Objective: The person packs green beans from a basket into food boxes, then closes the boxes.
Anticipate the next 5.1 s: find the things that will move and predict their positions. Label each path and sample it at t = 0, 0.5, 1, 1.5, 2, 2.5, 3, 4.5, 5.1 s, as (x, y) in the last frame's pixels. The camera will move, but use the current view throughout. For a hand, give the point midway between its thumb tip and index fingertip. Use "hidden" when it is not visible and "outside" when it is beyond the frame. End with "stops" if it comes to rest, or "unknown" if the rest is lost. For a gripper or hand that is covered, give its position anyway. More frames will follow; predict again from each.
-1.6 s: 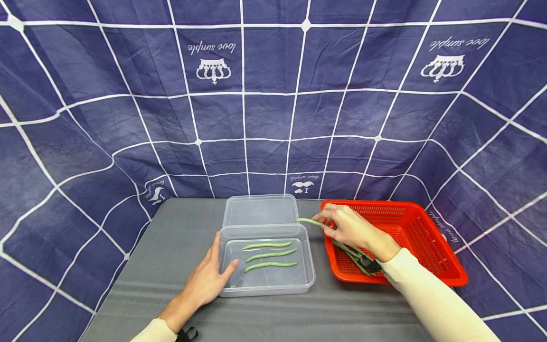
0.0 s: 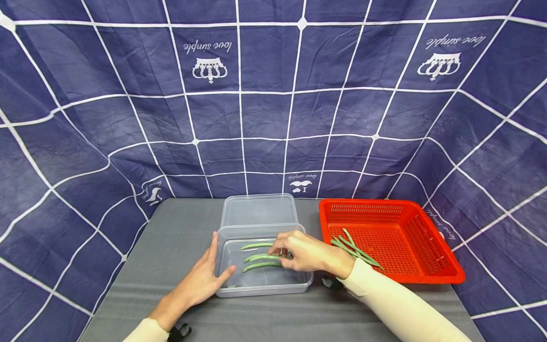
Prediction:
green bean: (280, 257) (277, 267) (274, 278) stops
right hand: (272, 261) (268, 271) (267, 274) (276, 264) (291, 249) (315, 236) (336, 232) (350, 246) (351, 241)

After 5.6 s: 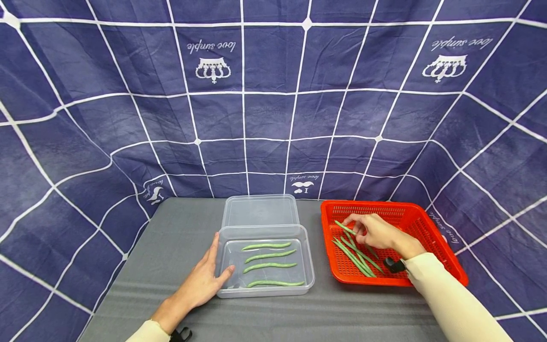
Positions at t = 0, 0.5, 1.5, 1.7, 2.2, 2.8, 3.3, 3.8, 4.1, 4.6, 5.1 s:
green bean: (356, 235) (353, 229) (334, 230) (328, 231) (313, 235) (296, 244) (284, 250) (279, 255) (277, 259) (274, 275) (274, 275)
right hand: (352, 234) (348, 229) (325, 228) (319, 230) (305, 235) (287, 246) (275, 253) (270, 258) (266, 262) (268, 263) (280, 254)

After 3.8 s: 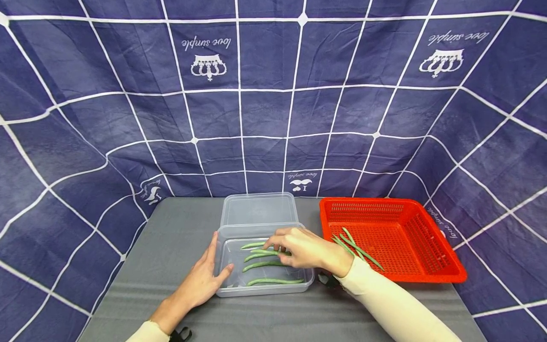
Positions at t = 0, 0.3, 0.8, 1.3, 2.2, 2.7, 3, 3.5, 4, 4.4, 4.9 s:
green bean: (278, 254) (276, 257) (273, 273) stops
right hand: (268, 256) (265, 260) (267, 261) (278, 252) (315, 232) (335, 230) (343, 234) (349, 245) (353, 247) (355, 246) (356, 243)

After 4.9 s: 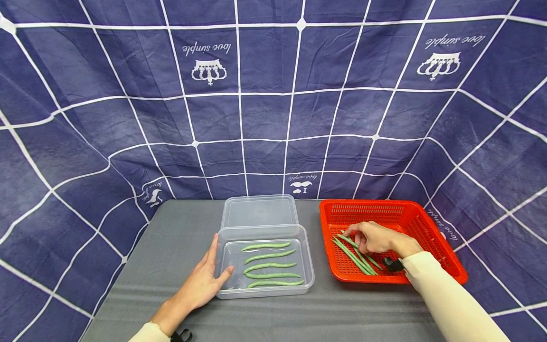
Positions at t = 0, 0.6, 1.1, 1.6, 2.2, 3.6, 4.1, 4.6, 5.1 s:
green bean: (360, 249) (357, 243) (353, 237) (345, 233) (330, 233) (286, 230) (275, 233) (268, 239) (267, 251)
right hand: (356, 245) (354, 242) (348, 236) (340, 234) (321, 233) (277, 233) (266, 237) (258, 242) (259, 242)

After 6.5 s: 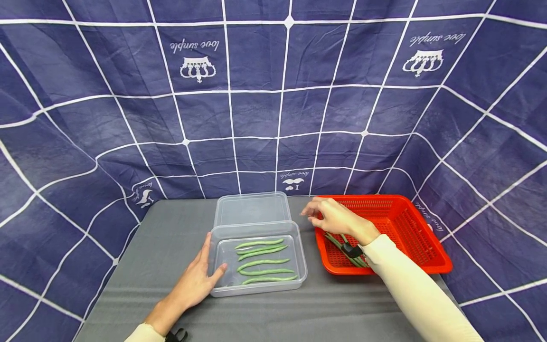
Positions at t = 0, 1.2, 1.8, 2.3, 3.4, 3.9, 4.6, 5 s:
green bean: (347, 243) (347, 243) (347, 243) (348, 244) (350, 239) (347, 233) (337, 225) (324, 223)
right hand: (304, 220) (341, 237) (341, 240) (344, 238) (348, 236) (344, 230) (334, 224) (319, 222)

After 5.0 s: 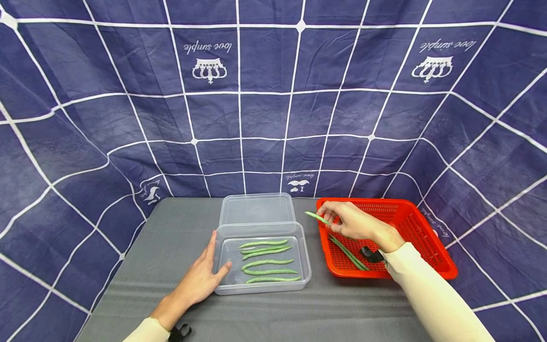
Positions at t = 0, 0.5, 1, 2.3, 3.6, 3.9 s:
green bean: (330, 224) (314, 229) (297, 233) (270, 245) (269, 256) (269, 256)
right hand: (325, 223) (305, 228) (287, 234) (259, 248) (277, 238) (289, 233)

